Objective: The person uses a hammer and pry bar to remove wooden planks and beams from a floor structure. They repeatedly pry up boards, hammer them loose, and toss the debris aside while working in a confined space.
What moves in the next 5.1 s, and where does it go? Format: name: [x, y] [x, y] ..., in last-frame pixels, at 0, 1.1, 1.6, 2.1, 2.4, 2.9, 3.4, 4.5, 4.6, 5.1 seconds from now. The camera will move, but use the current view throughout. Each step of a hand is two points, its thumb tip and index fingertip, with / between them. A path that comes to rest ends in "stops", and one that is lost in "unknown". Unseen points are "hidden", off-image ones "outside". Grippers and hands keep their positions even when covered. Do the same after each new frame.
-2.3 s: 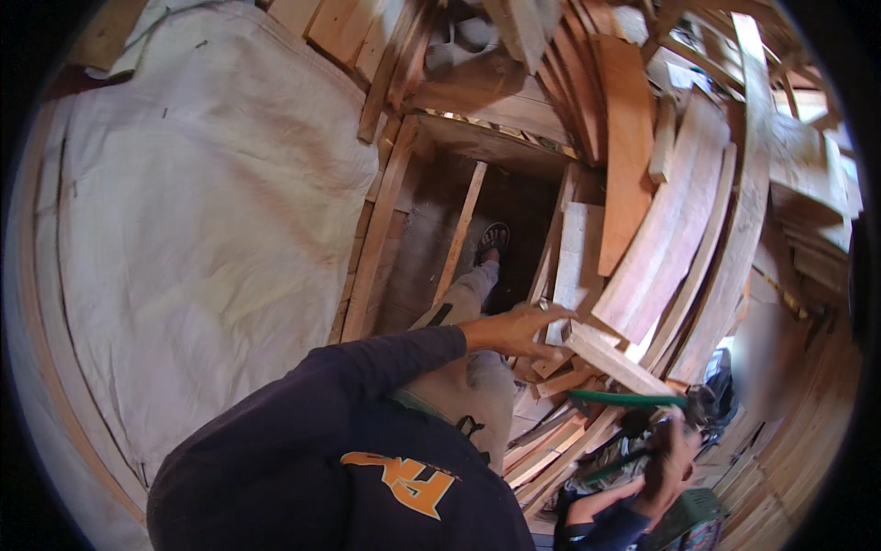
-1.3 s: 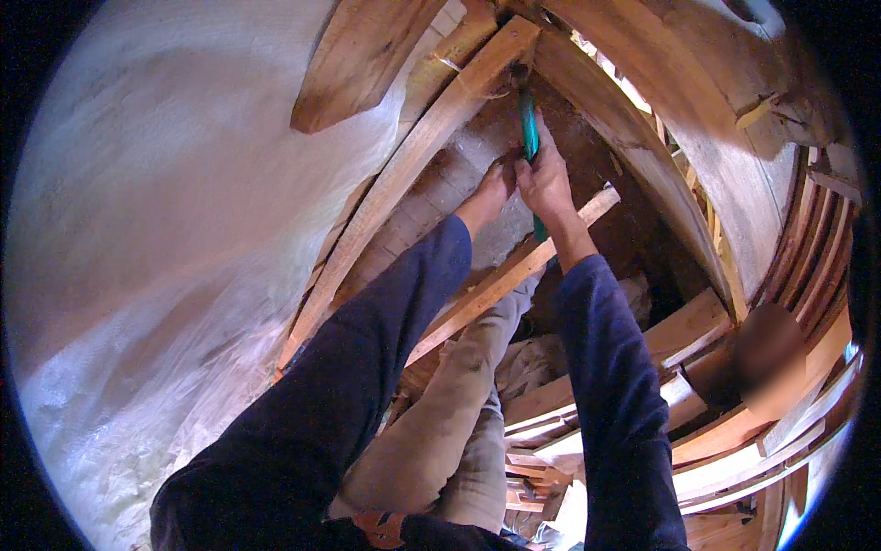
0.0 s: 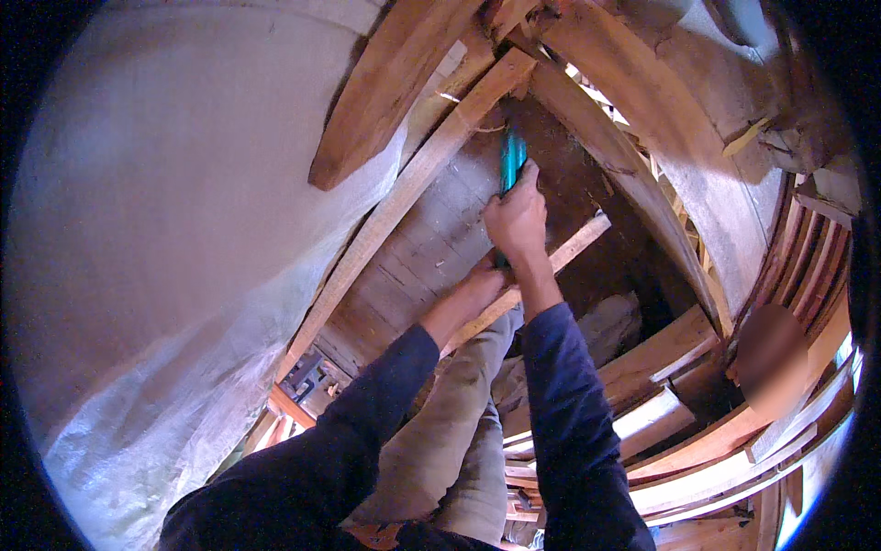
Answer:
green-handled pincers: [512, 168] [538, 160] [504, 159] [530, 154] [533, 156] [489, 151] [542, 158] [534, 157] [528, 154] [525, 154]
left hand: [519, 271]/[515, 248] [561, 245]/[563, 231] [496, 230]/[511, 226] [570, 220]/[561, 199] [578, 214]/[569, 204] [492, 224]/[490, 227] [582, 228]/[574, 203] [562, 218]/[547, 190] [560, 211]/[546, 187] [549, 208]/[541, 205]
right hand: [501, 196]/[528, 162] [530, 182]/[552, 146] [495, 178]/[519, 167] [525, 173]/[548, 132] [534, 177]/[547, 144] [476, 169]/[500, 150] [527, 172]/[535, 139] [524, 172]/[536, 133] [517, 174]/[527, 131] [504, 165]/[523, 152]

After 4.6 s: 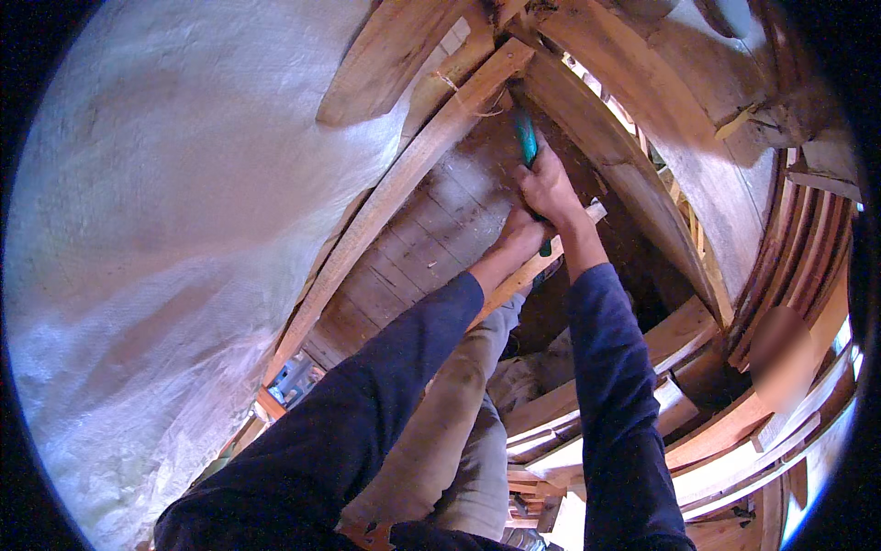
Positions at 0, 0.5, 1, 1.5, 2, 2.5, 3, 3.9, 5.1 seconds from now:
green-handled pincers: [529, 149] [526, 148] [522, 150] [531, 146] [484, 142] [547, 149] [483, 144] [479, 146] [471, 326]
left hand: [558, 206]/[545, 184] [549, 201]/[540, 200] [546, 217]/[534, 192] [551, 200]/[554, 201] [473, 201]/[465, 199] [575, 197]/[574, 190] [472, 195]/[467, 206] [473, 193]/[468, 192] [458, 392]/[449, 340]
right hand: [518, 166]/[528, 125] [505, 156]/[524, 145] [508, 162]/[526, 132] [520, 161]/[540, 140] [463, 152]/[487, 141] [538, 166]/[544, 134] [462, 144]/[485, 138] [459, 152]/[477, 146] [451, 314]/[469, 300]

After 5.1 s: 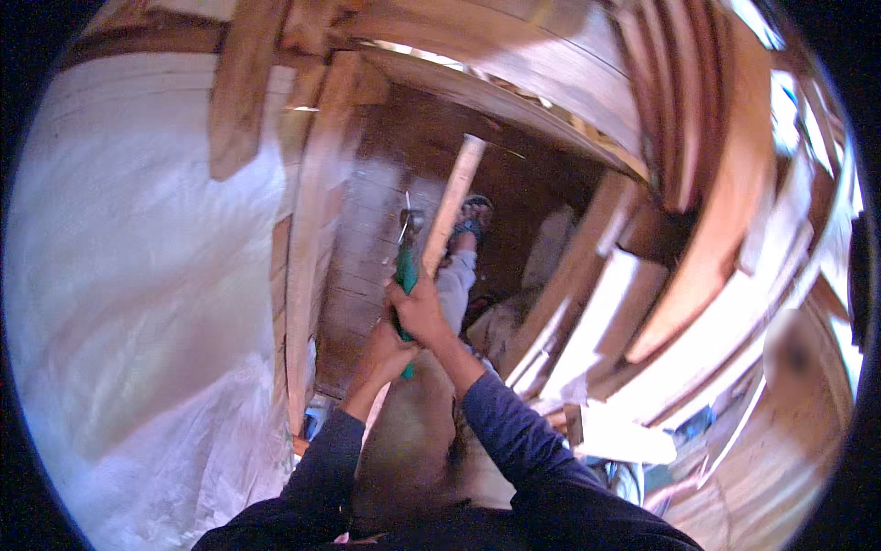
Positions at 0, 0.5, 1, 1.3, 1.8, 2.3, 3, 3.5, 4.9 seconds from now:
green-handled pincers: [406, 282] [567, 482] [548, 504] [545, 500] [533, 504] [467, 489] [475, 482] stops
pale wooden plank with a splintered end: [619, 438] [619, 438] [619, 438] [619, 438] [636, 439] [647, 430] [640, 424] [624, 434] [724, 230]
metal nail: [407, 201] [431, 336] hidden hidden hidden hidden hidden hidden hidden
left hand: [428, 345]/[404, 306] [432, 340]/[427, 331] [497, 363]/[496, 356] [562, 394]/[567, 385] [592, 444]/[618, 430] [601, 433]/[630, 417] [611, 438]/[620, 411] [575, 465]/[581, 427] [481, 291]/[485, 251]
right hand: [390, 282]/[402, 265] [491, 439]/[505, 413] [514, 469]/[523, 461] [520, 468]/[537, 464] [514, 469]/[521, 472] [456, 466]/[451, 465] [453, 464]/[453, 468] [601, 480]/[603, 459] [667, 361]/[703, 305]

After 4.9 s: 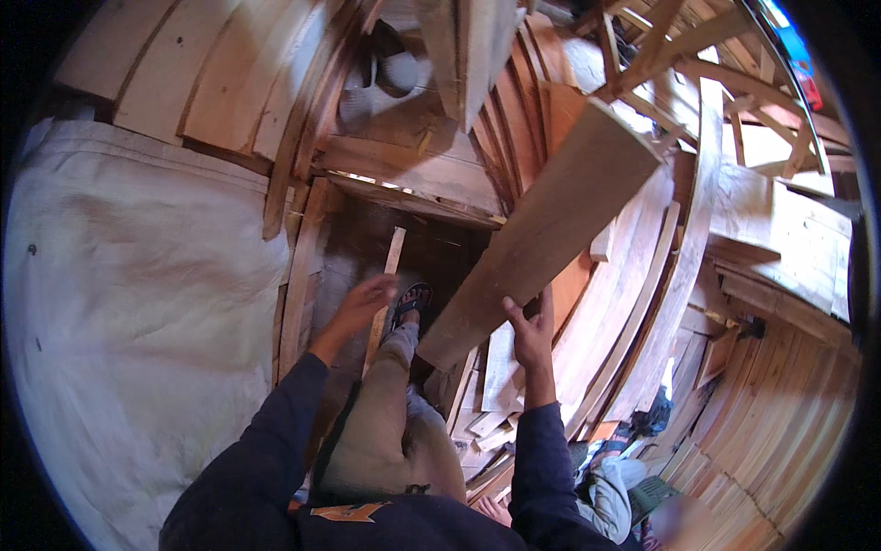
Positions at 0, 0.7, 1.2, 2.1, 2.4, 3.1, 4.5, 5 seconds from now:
pale wooden plank with a splintered end: [548, 227] [453, 234] [535, 439] [509, 474] [507, 443] [552, 430] [451, 546] [458, 547]
left hand: [395, 293]/[398, 277] [422, 216]/[425, 187] [531, 440]/[551, 410] [498, 500]/[505, 470] [506, 487]/[510, 457] [557, 452]/[554, 431] outside/[449, 535] outside/[436, 540]
right hand: [504, 300]/[528, 269] [453, 352]/[480, 327] [448, 447]/[454, 441] [413, 454]/[410, 447] [444, 461]/[441, 455] [544, 501]/[541, 476] outside outside

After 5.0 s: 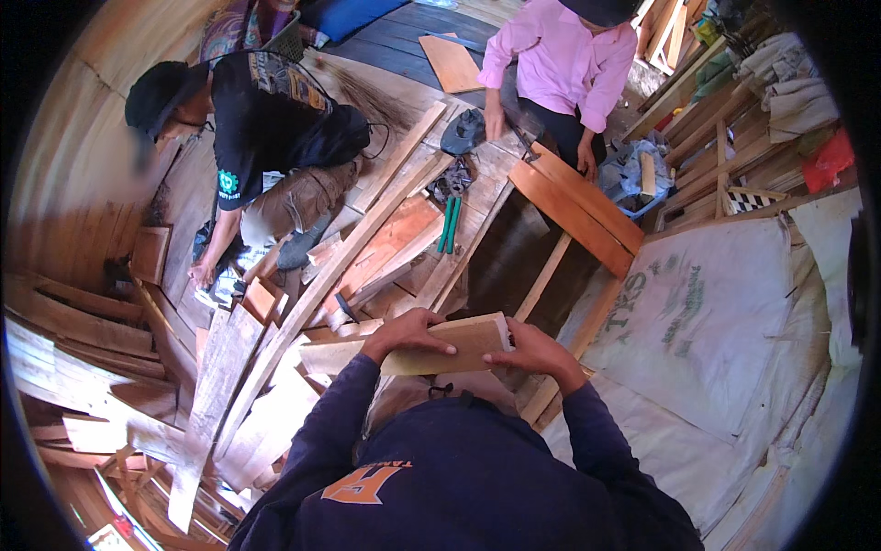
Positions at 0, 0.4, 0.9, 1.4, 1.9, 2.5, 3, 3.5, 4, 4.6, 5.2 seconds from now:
pale wooden plank with a splintered end: [420, 349] [416, 341] [409, 349] [456, 302] [494, 264] [486, 241] [464, 253] [465, 258] [476, 232] [472, 244] [472, 244]
right hand: [486, 359]/[495, 330] [484, 359]/[495, 331] [490, 369]/[493, 336] [551, 346]/[558, 315] [583, 342]/[588, 324] [564, 288]/[561, 279] [539, 280]/[537, 282] [539, 290]/[546, 291] [489, 239]/[493, 237] [471, 84]/[473, 83] [504, 67]/[509, 64]

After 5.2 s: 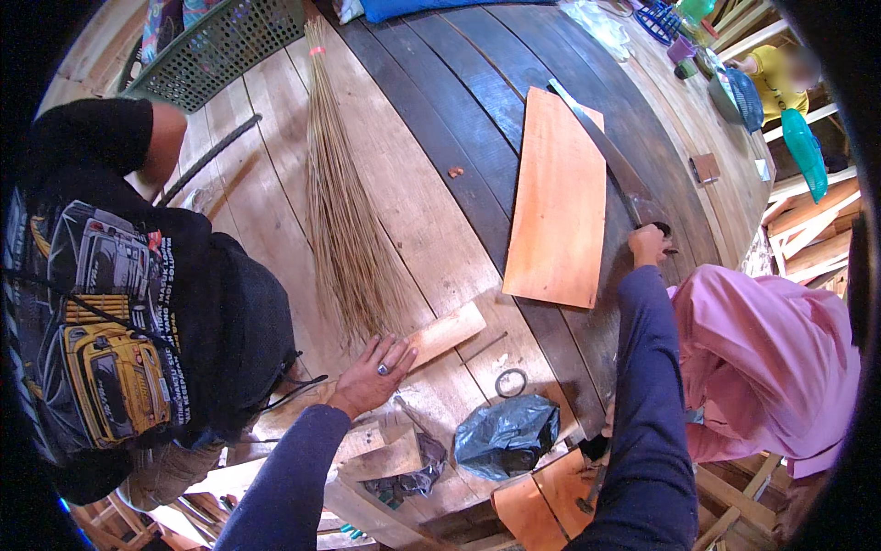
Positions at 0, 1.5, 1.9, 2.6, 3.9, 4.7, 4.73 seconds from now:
pale wooden plank with a splintered end: [385, 523] [385, 523] [411, 512] outside [255, 525] [255, 514] [254, 514]
handsaw with a dark handle: [615, 163] outside outside outside outside outside outside
left hand: [399, 380]/[414, 350] [394, 485]/[410, 483] [443, 549]/[464, 533] outside [283, 550]/outside [289, 543]/[303, 534] [287, 542]/[303, 534]
right hand: [641, 232]/[651, 229] outside outside outside outside outside outside

